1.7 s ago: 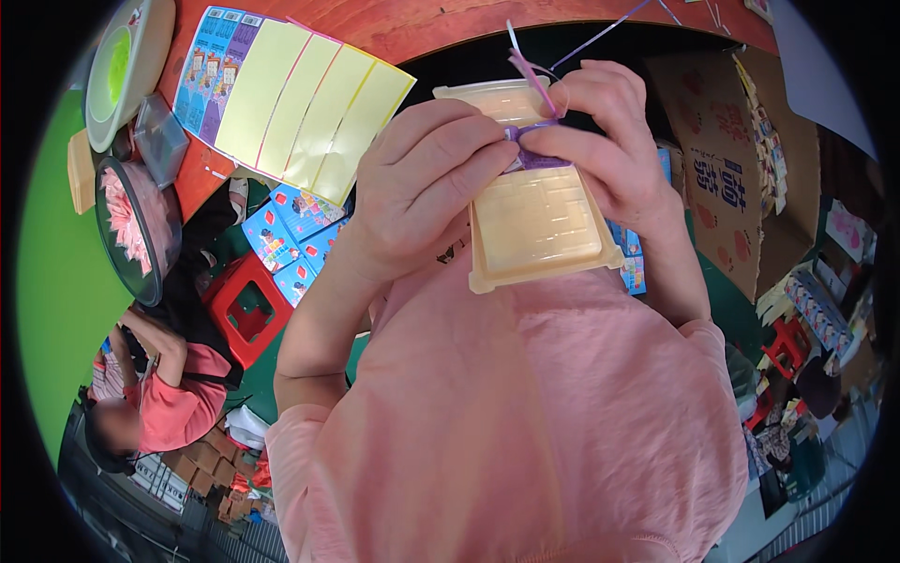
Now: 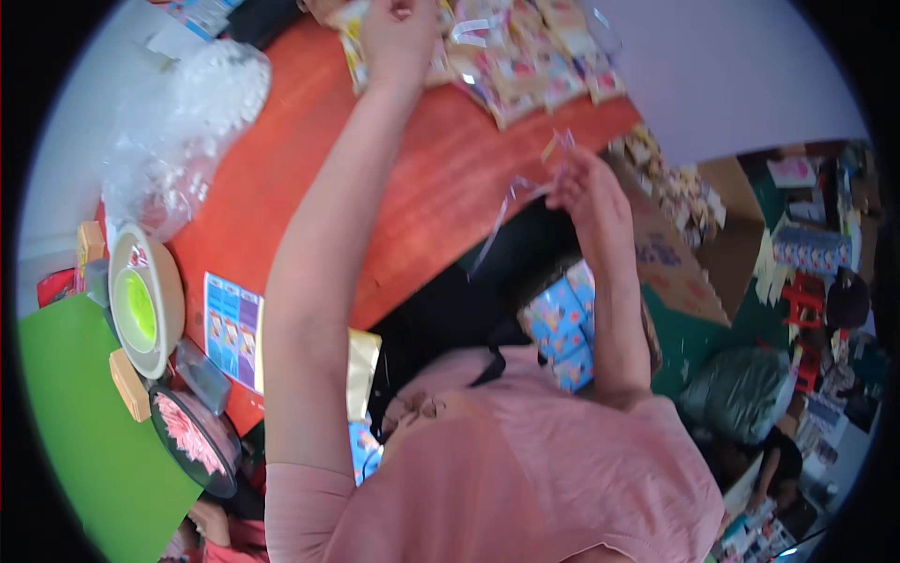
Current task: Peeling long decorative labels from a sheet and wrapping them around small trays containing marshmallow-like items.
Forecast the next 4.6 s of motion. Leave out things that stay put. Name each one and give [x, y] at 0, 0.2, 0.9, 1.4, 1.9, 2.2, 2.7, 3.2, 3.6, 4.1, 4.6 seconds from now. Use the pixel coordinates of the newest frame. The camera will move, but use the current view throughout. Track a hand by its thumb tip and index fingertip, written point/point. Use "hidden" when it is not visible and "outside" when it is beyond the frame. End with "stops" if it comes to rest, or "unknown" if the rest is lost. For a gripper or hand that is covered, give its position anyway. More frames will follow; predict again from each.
yellow label backing sheet: [260, 342] [260, 342] [260, 342] [260, 342] [260, 342] [260, 342] [273, 355] [279, 369] [225, 285] [223, 38] [246, 30]
thin purple label trim strip: [562, 148] [563, 182] [440, 294] [327, 445] [347, 454] hidden hidden hidden hidden hidden hidden
clear plastic sleeve: hidden hidden hidden hidden hidden hidden hidden hidden [194, 306] [194, 306] [199, 287]
left hand: [447, 19]/[421, 6] [530, 196]/[532, 178] [443, 309]/[449, 312] [333, 448]/[329, 450] [320, 456]/[310, 459] [310, 417]/[305, 424] [308, 383]/[306, 386] [307, 396]/[300, 374] [254, 324]/[241, 293] [271, 153]/[259, 146] [218, 296]/[204, 295]
right hand: [596, 171]/[567, 149] [616, 186]/[575, 161] [507, 252]/[500, 242] [440, 331]/[435, 323] [350, 457]/[316, 435] [305, 408]/[297, 393] [310, 339]/[311, 330] [330, 325]/[300, 282] [290, 201]/[281, 171] outside outside

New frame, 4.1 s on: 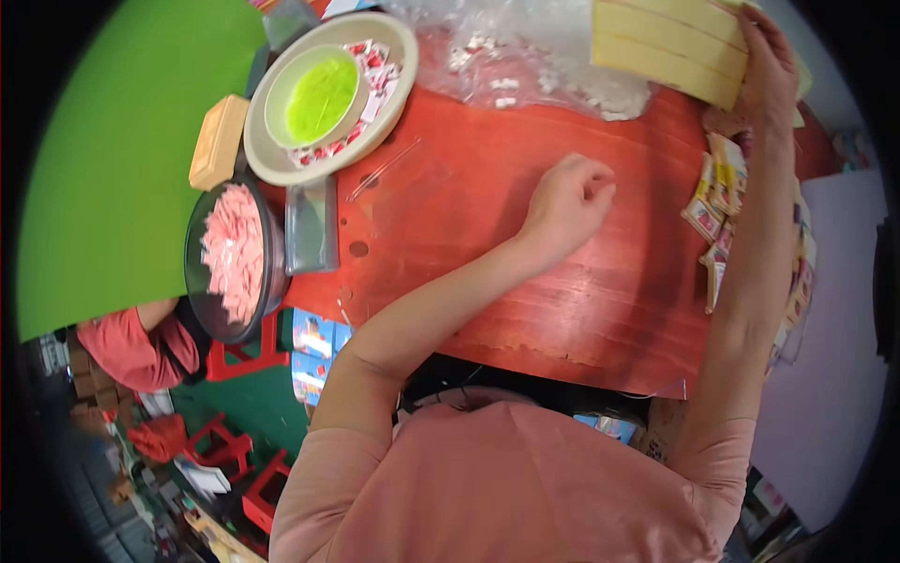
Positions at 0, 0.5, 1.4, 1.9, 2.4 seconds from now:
yellow label backing sheet: [668, 42] [641, 28] [641, 19] stops
clear plastic sleeve: [398, 183] [407, 170] [329, 243] [271, 237] hidden
grey translucent plastic box: [311, 222] [311, 222] [311, 222] [321, 219] [348, 247]
left hand: [609, 181]/[602, 157] [402, 188]/[389, 171] [364, 259]/[358, 243] [359, 253]/[308, 250] [374, 270]/[323, 257]
right hand: [754, 22]/[754, 10] [688, 44]/[687, 37] [387, 268]/[387, 257] [335, 217]/[327, 225] [279, 189]/[276, 191]

